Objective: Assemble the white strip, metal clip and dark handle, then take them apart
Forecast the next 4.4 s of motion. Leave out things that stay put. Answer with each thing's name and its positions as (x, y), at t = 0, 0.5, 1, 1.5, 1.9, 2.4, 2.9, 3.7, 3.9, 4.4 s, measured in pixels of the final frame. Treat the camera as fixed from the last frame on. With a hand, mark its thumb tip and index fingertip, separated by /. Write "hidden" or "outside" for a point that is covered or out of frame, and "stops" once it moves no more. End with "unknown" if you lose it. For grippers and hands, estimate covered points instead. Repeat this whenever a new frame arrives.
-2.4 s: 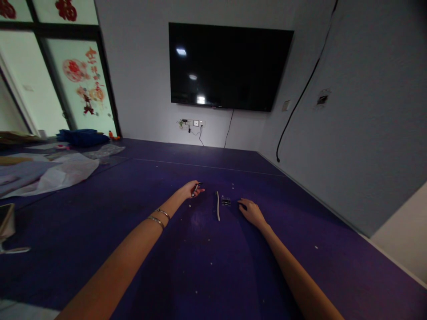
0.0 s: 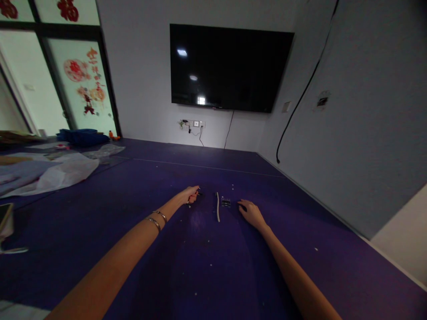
dark razor handle with silver grip: (196, 195) (202, 189) (206, 188) (206, 186) (210, 185) (211, 187) (212, 185) (214, 185) stops
white toothbrush-like strip: (218, 207) (218, 207) (218, 207) (218, 207) (218, 207) (217, 201) (232, 172) (230, 181) (232, 179) (229, 182)
left hand: (198, 187)/(197, 192) (207, 178)/(207, 187) (209, 181)/(211, 187) (212, 183)/(211, 184) (215, 183)/(210, 182) (218, 186)/(213, 184) (218, 187)/(212, 184) (221, 191)/(215, 188) stops
right hand: (240, 207)/(237, 203) (240, 207)/(237, 202) (240, 207)/(237, 202) (240, 207)/(237, 202) (218, 205)/(223, 211) (218, 207)/(220, 211) (243, 179)/(239, 176) (244, 181)/(240, 179) stops

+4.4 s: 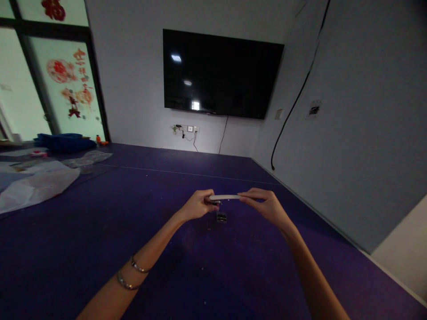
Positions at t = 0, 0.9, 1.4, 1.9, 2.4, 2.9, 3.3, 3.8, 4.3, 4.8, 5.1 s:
white toothbrush-like strip: (225, 197) (229, 194) (231, 196) (226, 200) (230, 196) (233, 195) (235, 196) (234, 196) (229, 200) stops

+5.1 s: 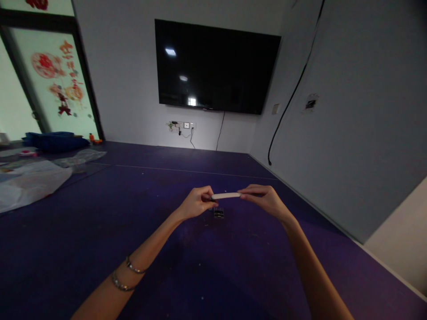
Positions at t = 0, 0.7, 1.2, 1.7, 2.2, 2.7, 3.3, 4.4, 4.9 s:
white toothbrush-like strip: (227, 196) (235, 194) (228, 194) (224, 197) (226, 195) (233, 179) (232, 173) (226, 209) (229, 204)
left hand: (219, 206)/(213, 202) (219, 207)/(213, 202) (219, 208)/(213, 203) (221, 211)/(215, 206) (221, 210)/(214, 205) (219, 201)/(220, 198) (210, 192)/(215, 197) (212, 193)/(214, 199) (215, 195)/(217, 202)
right hand: (243, 196)/(238, 192) (248, 195)/(244, 192) (245, 196)/(240, 192) (243, 197)/(237, 194) (244, 196)/(238, 192) (245, 188)/(241, 181) (233, 188)/(231, 177) (229, 221)/(229, 207) (230, 219)/(231, 204)

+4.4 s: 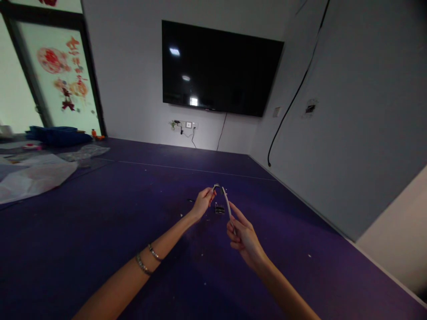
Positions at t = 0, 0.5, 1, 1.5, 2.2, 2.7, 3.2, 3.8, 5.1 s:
dark razor handle with silver grip: (212, 195) (215, 195) (215, 196) (217, 196) (217, 196) (216, 195) (215, 196) (214, 195) (220, 205)
white toothbrush-like strip: (228, 204) (231, 199) (227, 202) (228, 205) (226, 206) (251, 184) (245, 185) (233, 195) (233, 194)
left hand: (214, 189)/(216, 196) (217, 192)/(218, 198) (217, 192)/(219, 198) (220, 194)/(220, 198) (222, 196)/(221, 199) (221, 198)/(218, 196) (219, 197)/(218, 196) (216, 196)/(219, 196) (223, 198)/(225, 201)
right hand: (231, 215)/(230, 202) (231, 213)/(232, 200) (229, 214)/(230, 203) (228, 216)/(230, 203) (227, 214)/(229, 203) (253, 187)/(246, 180) (247, 188)/(247, 202) (240, 195)/(245, 210) (241, 197)/(243, 211)

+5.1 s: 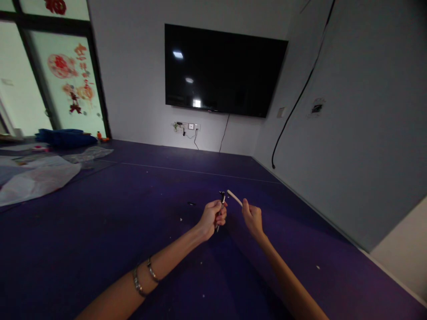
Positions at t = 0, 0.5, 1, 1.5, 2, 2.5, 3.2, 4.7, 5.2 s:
dark razor handle with silver grip: (221, 210) (223, 211) (215, 195) (214, 191) (215, 196) (216, 195) (217, 196) (216, 197) (213, 197)
white toothbrush-like strip: (236, 198) (234, 198) (235, 184) (215, 209) (223, 203) (220, 202) (223, 200) (227, 204) (241, 187)
left hand: (225, 202)/(226, 206) (225, 201)/(226, 207) (217, 195)/(218, 197) (214, 195)/(216, 196) (218, 199)/(219, 200) (218, 197)/(220, 199) (219, 198)/(221, 200) (220, 200)/(221, 202) (217, 196)/(217, 202)
right hand: (243, 201)/(246, 216) (243, 201)/(246, 216) (238, 196)/(233, 201) (219, 216)/(214, 220) (221, 216)/(217, 221) (220, 215)/(217, 221) (222, 214)/(218, 220) (225, 217)/(221, 221) (240, 197)/(235, 199)

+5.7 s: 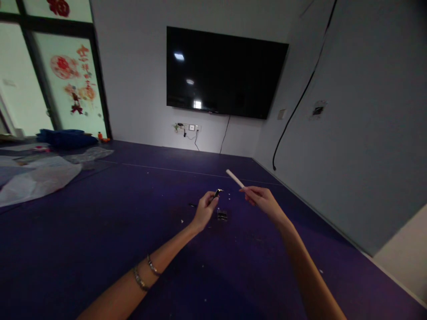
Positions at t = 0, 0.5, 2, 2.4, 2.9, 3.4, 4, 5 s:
dark razor handle with silver grip: (215, 196) (219, 197) (218, 200) (211, 211) (216, 217) (216, 217) (216, 217) (211, 195)
white toothbrush-like strip: (236, 180) (232, 195) (232, 210) (231, 192) (226, 195) (228, 197) (232, 197) (247, 182)
left hand: (220, 197)/(219, 198) (221, 199)/(225, 200) (222, 197)/(223, 197) (218, 203)/(218, 205) (222, 209)/(221, 212) (224, 210)/(221, 210) (225, 209)/(221, 210) (219, 191)/(219, 191)
right hand: (245, 190)/(241, 193) (248, 202)/(239, 194) (248, 211)/(239, 207) (243, 197)/(236, 192) (237, 201)/(231, 196) (238, 202)/(233, 198) (241, 203)/(236, 200) (249, 191)/(246, 190)

